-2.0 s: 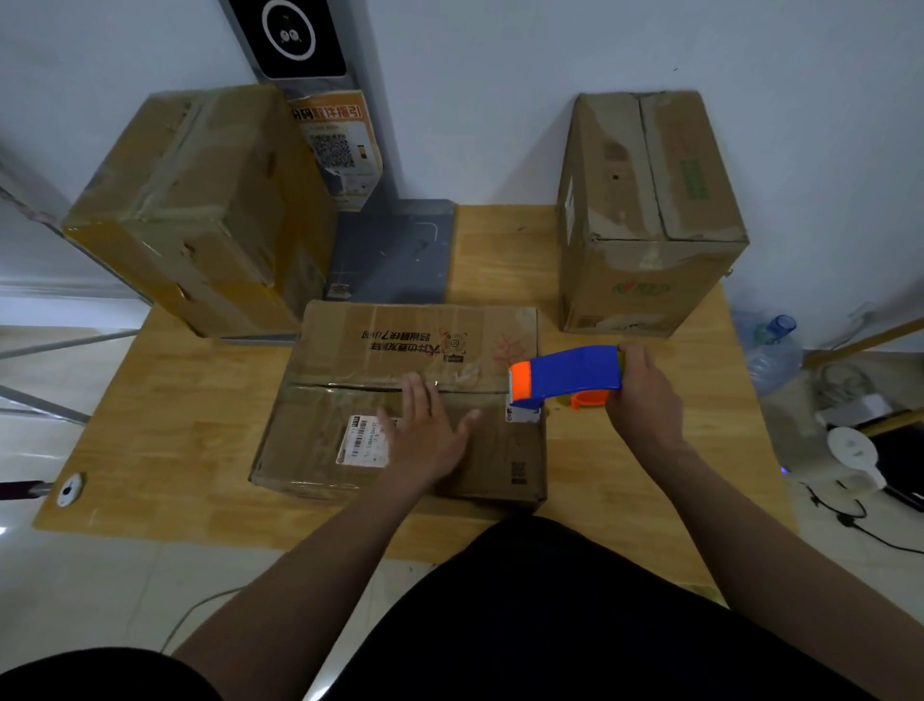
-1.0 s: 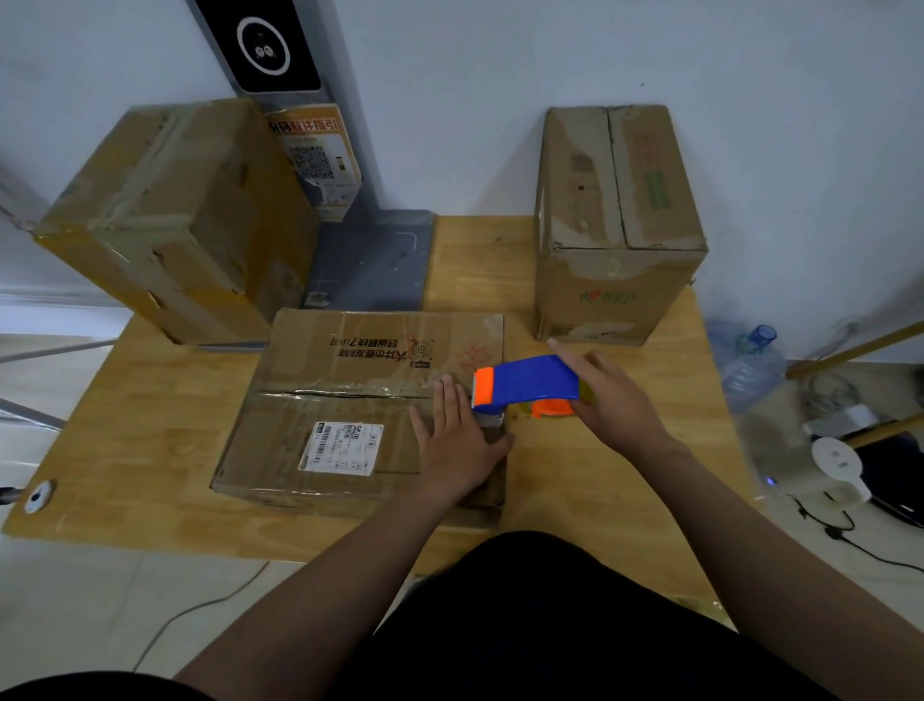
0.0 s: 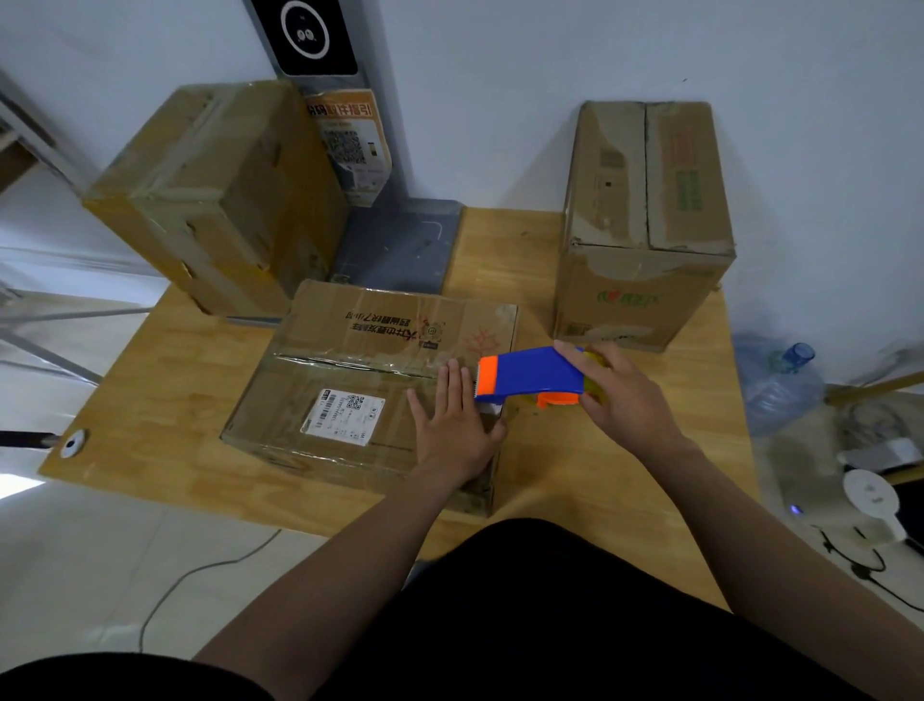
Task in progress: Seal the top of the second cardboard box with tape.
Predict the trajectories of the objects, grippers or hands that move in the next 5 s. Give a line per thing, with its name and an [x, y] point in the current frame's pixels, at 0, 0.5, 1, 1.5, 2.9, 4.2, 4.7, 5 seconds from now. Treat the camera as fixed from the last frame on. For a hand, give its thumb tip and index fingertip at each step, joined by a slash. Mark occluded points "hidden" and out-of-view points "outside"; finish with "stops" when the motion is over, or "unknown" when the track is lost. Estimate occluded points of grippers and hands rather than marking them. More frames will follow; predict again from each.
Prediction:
blue and orange tape dispenser: [539, 376] [586, 381] [592, 382] [638, 390] [602, 453] stops
left hand: [506, 411]/[460, 366] [506, 409]/[465, 367] [506, 405]/[503, 359] [504, 409]/[524, 364] [519, 420]/[509, 347] [371, 394]/[375, 365] [335, 391]/[336, 361] [308, 384]/[289, 353]
right hand: [577, 393]/[561, 336] [632, 392]/[611, 336] [626, 395]/[605, 344] [671, 399]/[652, 354] [631, 453]/[636, 436] [444, 362]/[450, 332] [409, 398]/[437, 373] [443, 396]/[493, 374]

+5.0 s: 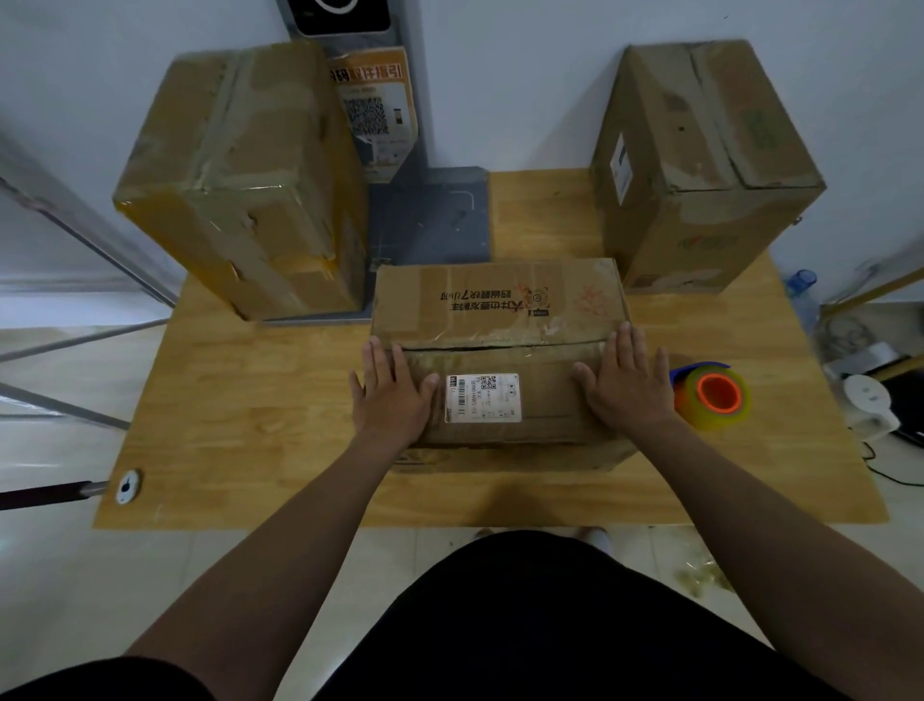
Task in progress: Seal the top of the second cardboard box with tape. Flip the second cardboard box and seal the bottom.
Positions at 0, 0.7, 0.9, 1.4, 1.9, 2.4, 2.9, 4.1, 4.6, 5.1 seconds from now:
flat cardboard box with white shipping label: [501, 358] [504, 359] [502, 373] [541, 437] [579, 460] [560, 415] [545, 332] [546, 279] stops
blue and orange tape dispenser: [705, 393] [705, 393] [705, 393] [705, 393] [705, 393] [705, 393] [705, 393] [697, 390] [727, 356] [729, 273]
left hand: [431, 373]/[393, 344] [430, 374]/[393, 322] [476, 401]/[449, 349] [685, 553]/[609, 469] [612, 619]/[624, 533] [543, 561]/[495, 460] [526, 455]/[500, 399] [652, 339]/[643, 323] [666, 329]/[656, 318] [671, 231]/[680, 286]
right hand: [580, 362]/[617, 333] [587, 361]/[610, 310] [604, 388]/[624, 336] [666, 509]/[673, 478] [681, 570]/[702, 558] [648, 525]/[630, 465] [623, 415]/[601, 396] [727, 388]/[719, 352] [754, 369]/[749, 343] [762, 305]/[766, 245]

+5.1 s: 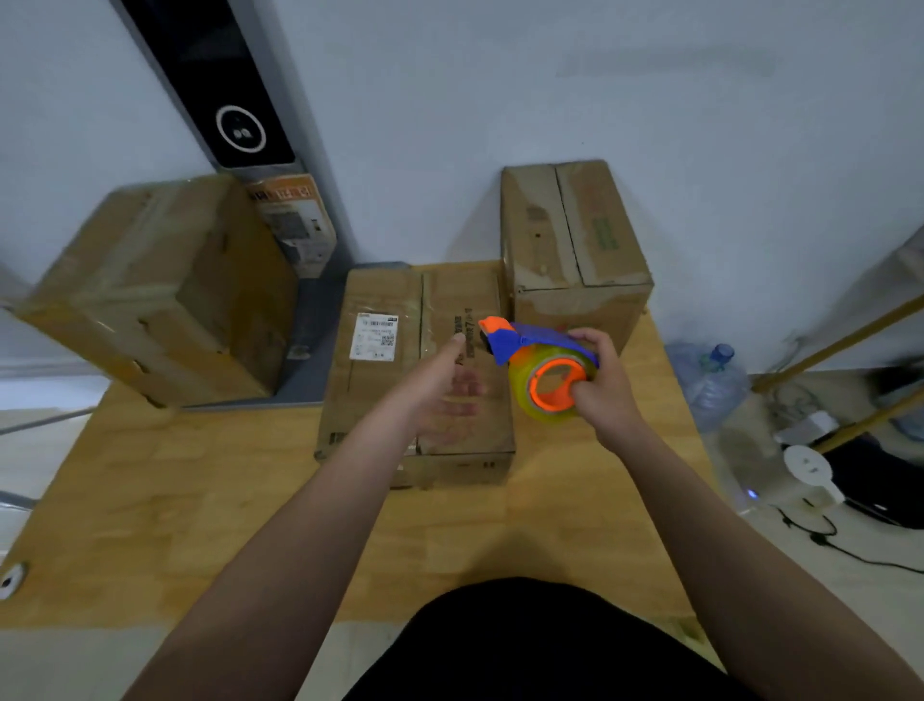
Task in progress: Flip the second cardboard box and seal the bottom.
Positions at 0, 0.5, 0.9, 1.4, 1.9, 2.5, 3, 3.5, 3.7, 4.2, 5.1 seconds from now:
blue and orange tape dispenser: [543, 367] [499, 362] [515, 371] [503, 387] [507, 397] [466, 440] [451, 443] [447, 446] stops
left hand: [462, 336]/[485, 381] [419, 340]/[443, 364] [447, 366]/[454, 377] [422, 398]/[440, 408] [302, 414]/[313, 436] [288, 449]/[297, 465] [298, 448]/[306, 461] [313, 457]/[302, 453] [297, 452]/[303, 456] [366, 454]/[332, 443] [384, 439]/[355, 406]
right hand: [573, 396]/[569, 342] [531, 390]/[516, 326] [553, 396]/[533, 331] [545, 403]/[521, 343] [545, 405]/[519, 358] [498, 450]/[474, 404] [476, 453]/[453, 409] [468, 453]/[446, 409] [464, 459]/[447, 412] stops

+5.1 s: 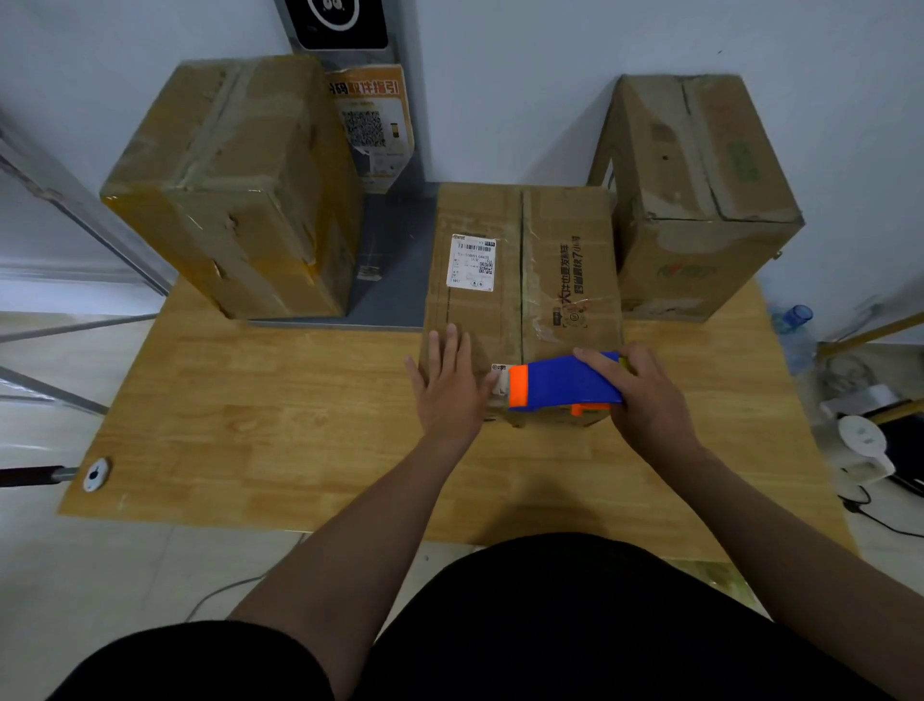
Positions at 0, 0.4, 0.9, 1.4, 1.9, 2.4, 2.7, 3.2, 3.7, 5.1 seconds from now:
blue and orange tape dispenser: [570, 383] [574, 391] [641, 390] [646, 390] [643, 396] [643, 395] [644, 394] [645, 393] [649, 399] [701, 399]
left hand: [494, 367]/[460, 330] [496, 369]/[462, 333] [499, 371]/[463, 335] [532, 372]/[533, 334] [563, 376]/[519, 351] [437, 362]/[401, 354] [469, 363]/[431, 338] [557, 365]/[539, 332] [552, 365]/[537, 329] [608, 365]/[593, 339]
right hand: [592, 394]/[581, 345] [612, 411]/[591, 353] [675, 410]/[656, 352] [680, 413]/[663, 353] [678, 414]/[659, 357] [676, 417]/[661, 359] [675, 415]/[662, 360] [679, 415]/[661, 358] [695, 428]/[666, 377] [748, 426]/[721, 381]

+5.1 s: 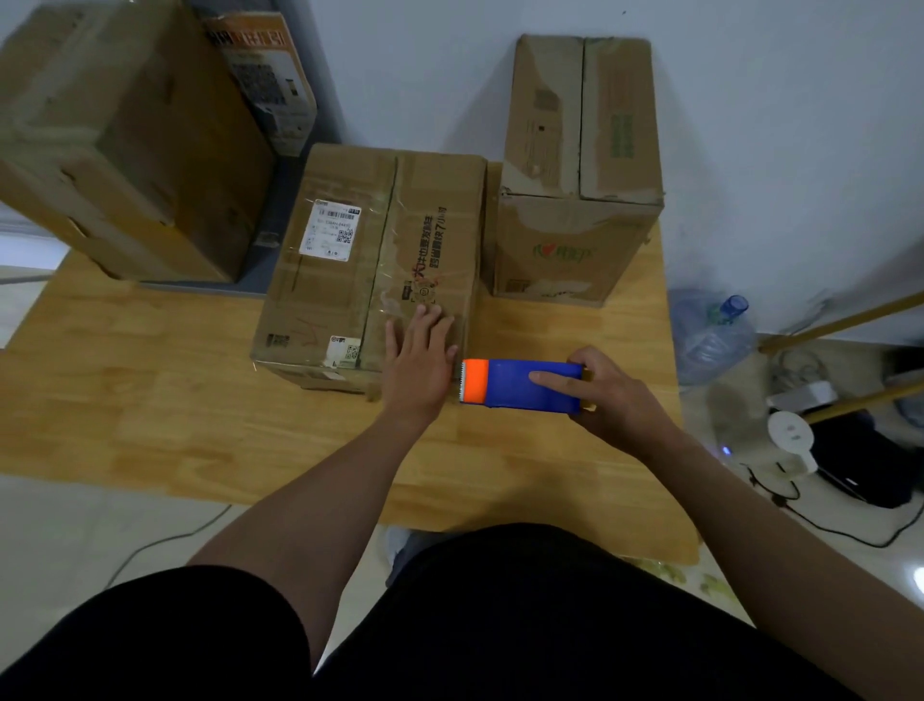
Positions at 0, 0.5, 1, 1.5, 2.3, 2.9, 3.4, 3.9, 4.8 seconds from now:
blue and orange tape dispenser: [527, 386] [558, 383] [559, 385] [583, 383] [575, 406] [562, 420] stops
left hand: [447, 346]/[440, 319] [448, 344]/[439, 322] [448, 343]/[440, 323] [448, 344]/[441, 324] [449, 342]/[441, 326] [442, 352]/[451, 322] [323, 372]/[338, 349] [326, 393]/[323, 347] [313, 345]/[266, 310]
right hand: [571, 417]/[535, 369] [599, 414]/[568, 363] [594, 411]/[574, 365] [613, 400]/[588, 360] [608, 420]/[591, 380] [577, 422]/[595, 388] [440, 361]/[427, 338] [351, 390]/[381, 350] [414, 353]/[470, 330]

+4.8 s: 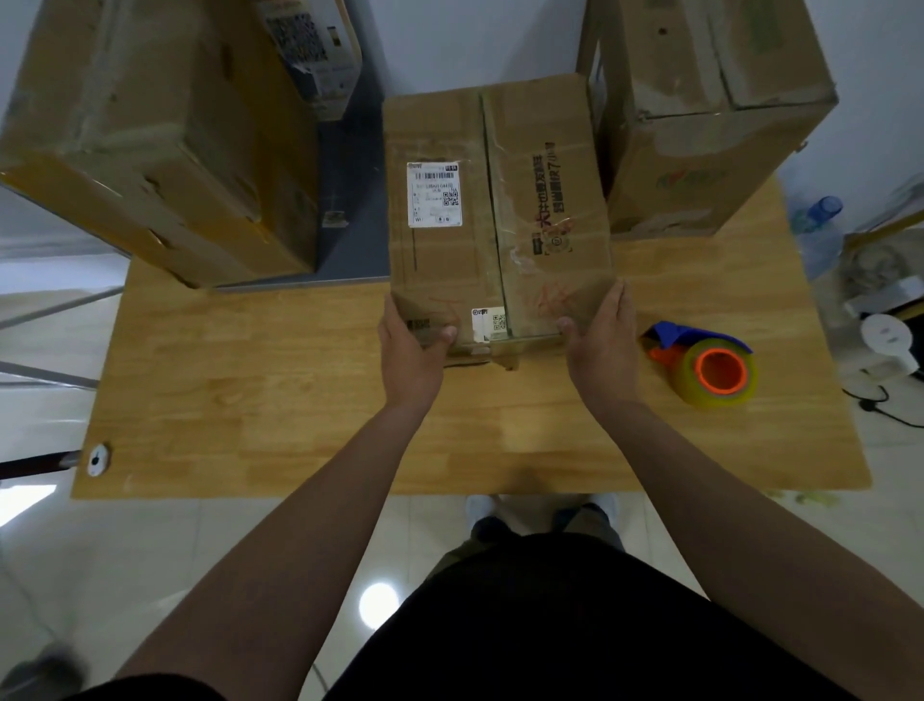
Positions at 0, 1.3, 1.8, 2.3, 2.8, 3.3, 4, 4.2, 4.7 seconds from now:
flat cardboard box with white shipping label: [497, 221] [495, 212] [495, 212] [495, 212] [494, 204] [495, 205] [472, 252] [475, 251] [466, 307]
left hand: [452, 327]/[389, 297] [498, 334]/[460, 278] [485, 354]/[456, 280] [426, 351]/[453, 314] [422, 317]/[382, 305] [401, 313]/[388, 306] [439, 334]/[426, 280] [520, 326]/[484, 272] [506, 389]/[475, 342]
right hand: [564, 319]/[622, 284] [511, 329]/[521, 298] [495, 351]/[485, 275] [564, 322]/[572, 269] [603, 278]/[632, 254] [607, 279]/[629, 273] [539, 376]/[534, 338] [542, 379]/[539, 348] [566, 332]/[557, 310]

